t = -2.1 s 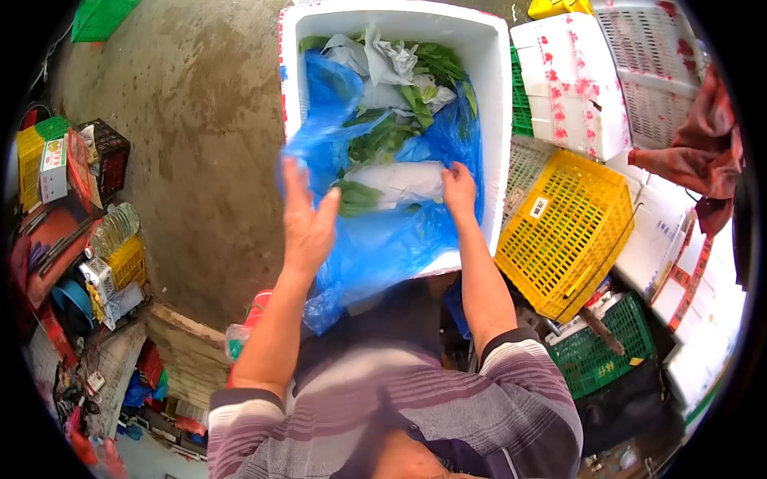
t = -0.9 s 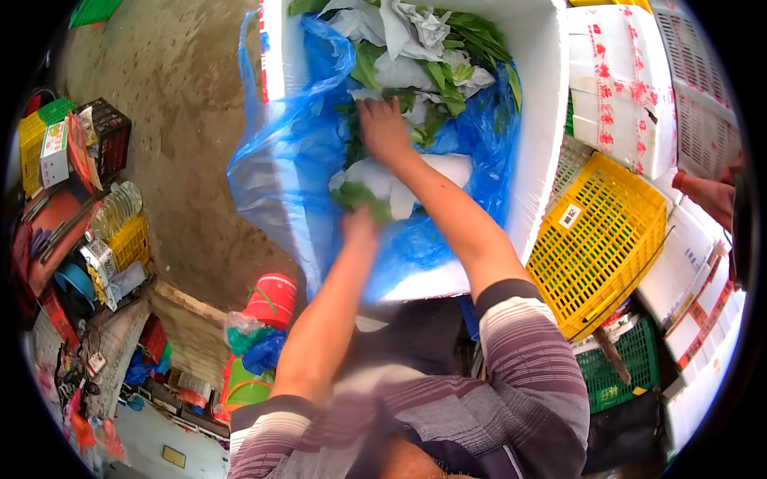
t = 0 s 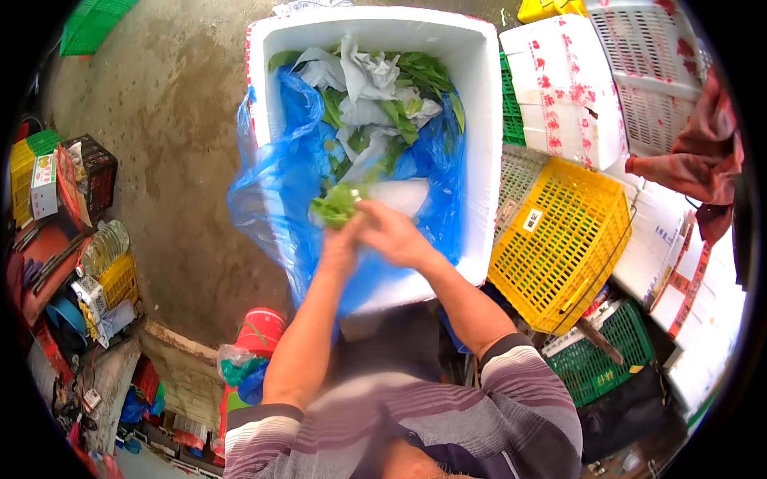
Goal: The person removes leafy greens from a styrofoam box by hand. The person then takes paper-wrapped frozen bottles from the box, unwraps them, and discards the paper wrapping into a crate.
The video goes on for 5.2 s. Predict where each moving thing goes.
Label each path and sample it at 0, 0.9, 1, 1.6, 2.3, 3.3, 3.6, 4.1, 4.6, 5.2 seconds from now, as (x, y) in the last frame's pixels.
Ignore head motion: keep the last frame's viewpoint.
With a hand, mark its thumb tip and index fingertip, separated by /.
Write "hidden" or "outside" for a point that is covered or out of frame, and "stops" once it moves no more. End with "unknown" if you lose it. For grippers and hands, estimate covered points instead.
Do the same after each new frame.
blue plastic bag: (309, 198) (309, 198) (309, 198) (309, 198) (309, 198) (309, 198) (309, 198) (309, 198) (380, 210) (384, 219)
bunch of leafy greens: (339, 204) (298, 217) (302, 216) (349, 81) (363, 101) (338, 135) (347, 144) (339, 234) (349, 354) (310, 320)
crumpled white paper: (369, 72) (373, 216) (379, 226) (393, 234) stops
left hand: (358, 217)/(357, 201) (332, 225)/(327, 214) (333, 226)/(327, 215) (335, 108)/(328, 105) (341, 164)/(338, 158) (330, 154)/(315, 151) (339, 160)/(332, 154) (342, 232)/(347, 224) (324, 291)/(332, 280) (284, 319)/(294, 288)
right hand: (359, 232)/(357, 213) (391, 226)/(391, 211) (390, 241)/(397, 218) (369, 83)/(376, 61) (400, 137)/(396, 116) (374, 163)/(370, 147) (365, 174)/(368, 159) (351, 287)/(355, 247) (431, 234)/(434, 220) (382, 175)/(385, 171)

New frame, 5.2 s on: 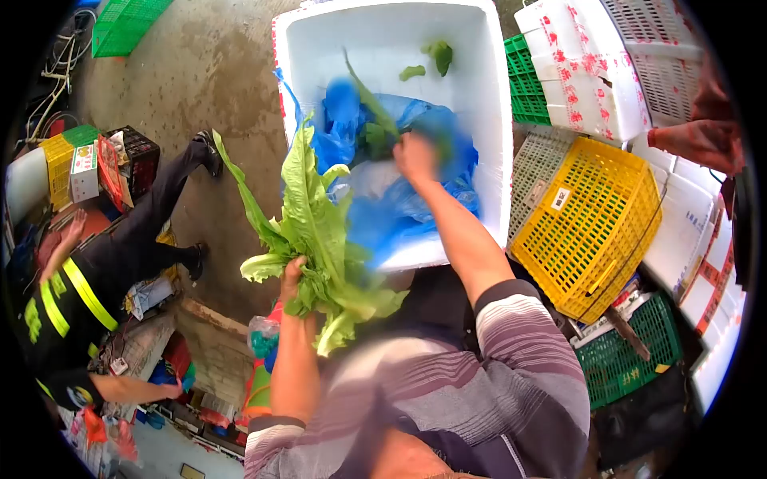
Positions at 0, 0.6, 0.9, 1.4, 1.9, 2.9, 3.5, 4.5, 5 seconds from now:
blue plastic bag: (395, 180) (395, 180) (371, 150) (344, 221) stops
bunch of leafy greens: (314, 245) (303, 222) (296, 221) (295, 218) (290, 218) (277, 303) (310, 356) (302, 305) (307, 295)
left hand: (300, 260)/(314, 237) (285, 237)/(303, 220) (274, 232)/(295, 215) (274, 231)/(295, 213) (269, 232)/(289, 212) (277, 313)/(284, 294) (305, 363)/(309, 347) (293, 313)/(293, 303) (307, 304)/(308, 292)
right hand: (403, 144)/(406, 142) (375, 152)/(385, 150) (445, 130)/(450, 135) (401, 163)/(412, 155) (493, 66)/(486, 51) (286, 310)/(284, 267) (343, 366)/(341, 353) (352, 255)/(357, 254) (359, 206)/(365, 208)

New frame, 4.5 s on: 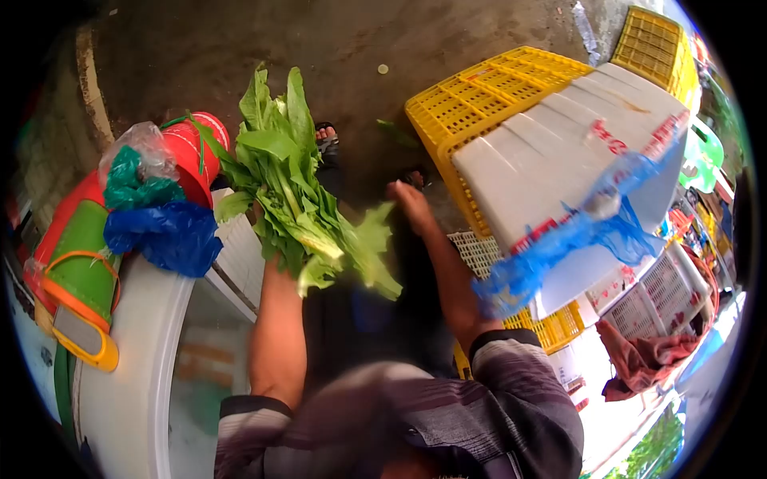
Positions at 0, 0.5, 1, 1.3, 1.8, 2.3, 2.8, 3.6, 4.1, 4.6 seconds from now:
bunch of leafy greens: (288, 192) (289, 195) (286, 177) (283, 176) (302, 201) (283, 150) (587, 13) hidden hidden hidden
single green leaf: (393, 132) (393, 132) (383, 55) (380, 60) (378, 174) (533, 224) hidden hidden hidden hidden
left hand: (258, 191)/(274, 173) (278, 188)/(297, 172) (269, 178)/(293, 162) (266, 176)/(291, 162) (250, 197)/(270, 175) (189, 282)/(268, 252) unknown
right hand: (396, 186)/(390, 185) (392, 126)/(389, 133) (377, 71)/(386, 68) (378, 77)/(387, 76) (369, 193)/(365, 195) (356, 278)/(348, 233) unknown

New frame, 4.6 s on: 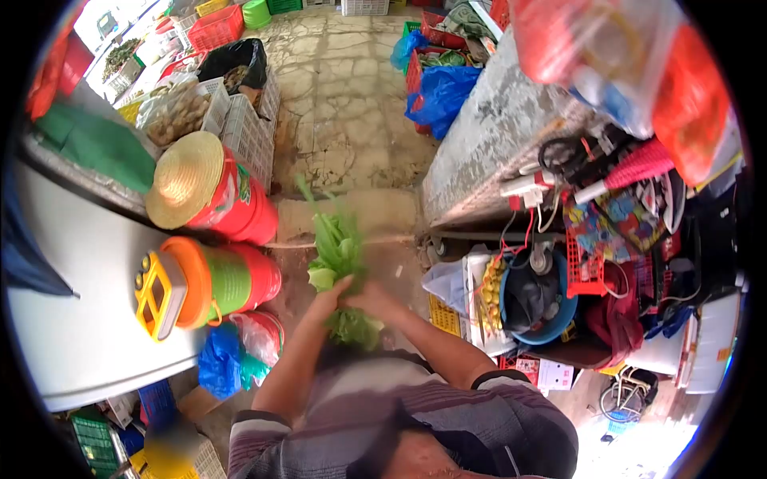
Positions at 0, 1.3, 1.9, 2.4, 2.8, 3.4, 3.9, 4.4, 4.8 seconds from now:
bunch of leafy greens: (339, 273) (384, 66) (450, 59) (436, 63) (436, 63) hidden hidden hidden hidden
left hand: (349, 278)/(353, 272) (362, 27)/(360, 29) (322, 97)/(316, 103) (308, 118)/(307, 127) (306, 243)/(309, 248) (386, 339)/(389, 335) (372, 428)/(374, 423) (376, 460)/(377, 459) outside
right hand: (340, 301)/(338, 285) (387, 44)/(382, 48) (449, 51)/(458, 58) (352, 96)/(355, 101) (343, 134)/(346, 133) (282, 240)/(288, 239) (253, 359)/(255, 354) (252, 471)/(252, 465) outside

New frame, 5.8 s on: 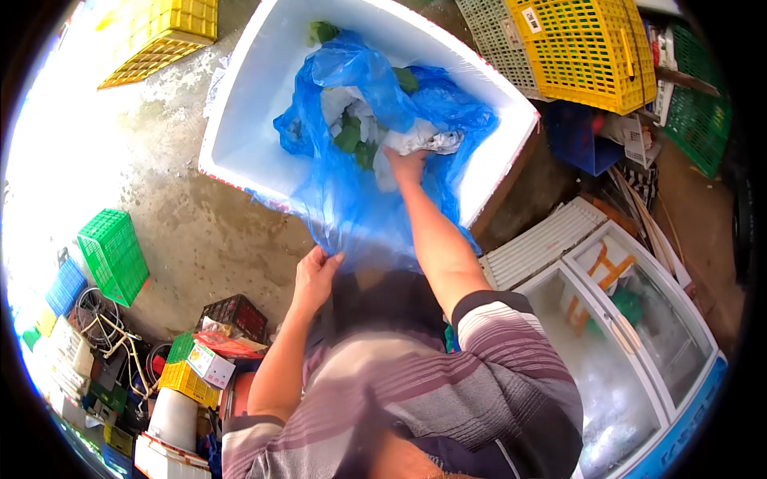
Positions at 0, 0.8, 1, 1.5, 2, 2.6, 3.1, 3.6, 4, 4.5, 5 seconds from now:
blue plastic bag: (372, 150) (348, 131) stops
frozen plastic bottle: hidden hidden hidden hidden hidden (439, 261) (441, 225) (441, 229) (424, 226) (413, 254) (426, 249)
white paper wrapping: (413, 146) (414, 187) (425, 215) (444, 226) (435, 227) (443, 229) (470, 256) (440, 285) (410, 282) (409, 321) (402, 301)
left hand: (340, 255)/(334, 261) (289, 237)/(270, 221) (352, 201)/(354, 189) (417, 191)/(423, 172) (400, 180)/(411, 169) (403, 188)/(429, 184) (400, 195)/(419, 188) (407, 191)/(424, 197) (396, 183)/(418, 178) (405, 198)/(437, 197) (402, 197)/(421, 201)
right hand: (389, 150)/(431, 153) (450, 187)/(430, 186) (463, 233)/(442, 217) (472, 267)/(473, 223) (456, 232)/(467, 215) (483, 200)/(487, 173) (484, 160)/(477, 155) (475, 184)/(446, 179) (474, 183)/(442, 178) (480, 202)/(483, 169) (452, 190)/(430, 181)

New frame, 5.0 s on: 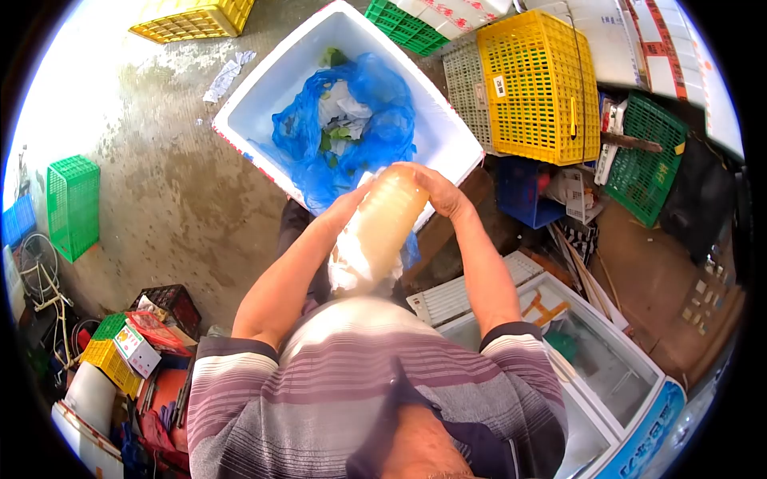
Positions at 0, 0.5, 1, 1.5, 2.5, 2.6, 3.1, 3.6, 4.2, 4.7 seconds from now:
frozen plastic bottle: (381, 225) (385, 228) (394, 213) (394, 206) (397, 198) (395, 194) (397, 175) (347, 165) hidden hidden
white paper wrapping: (356, 263) (350, 261) (359, 239) (349, 257) (342, 238) (333, 232) (271, 222) (246, 218) (251, 312) (204, 359)
small white paper scrap: hidden hidden hidden hidden hidden hidden (447, 203) (371, 181) (339, 226) hidden
left hand: (371, 181)/(383, 190) (371, 201)/(379, 196) (377, 200)/(379, 191) (354, 201)/(360, 185) (339, 188)/(345, 178) (326, 190)/(330, 182) (248, 207)/(250, 197) (218, 212)/(224, 202) (233, 317)/(228, 308) (196, 370)/(195, 362)
right hand: (410, 172)/(395, 169) (419, 183)/(411, 171) (444, 171)/(436, 163) (461, 172)/(448, 158) (470, 177)/(451, 162) (465, 179)/(446, 166) (457, 156)/(454, 150) (383, 179)/(385, 179) (353, 223)/(353, 214) (361, 220)/(365, 208)

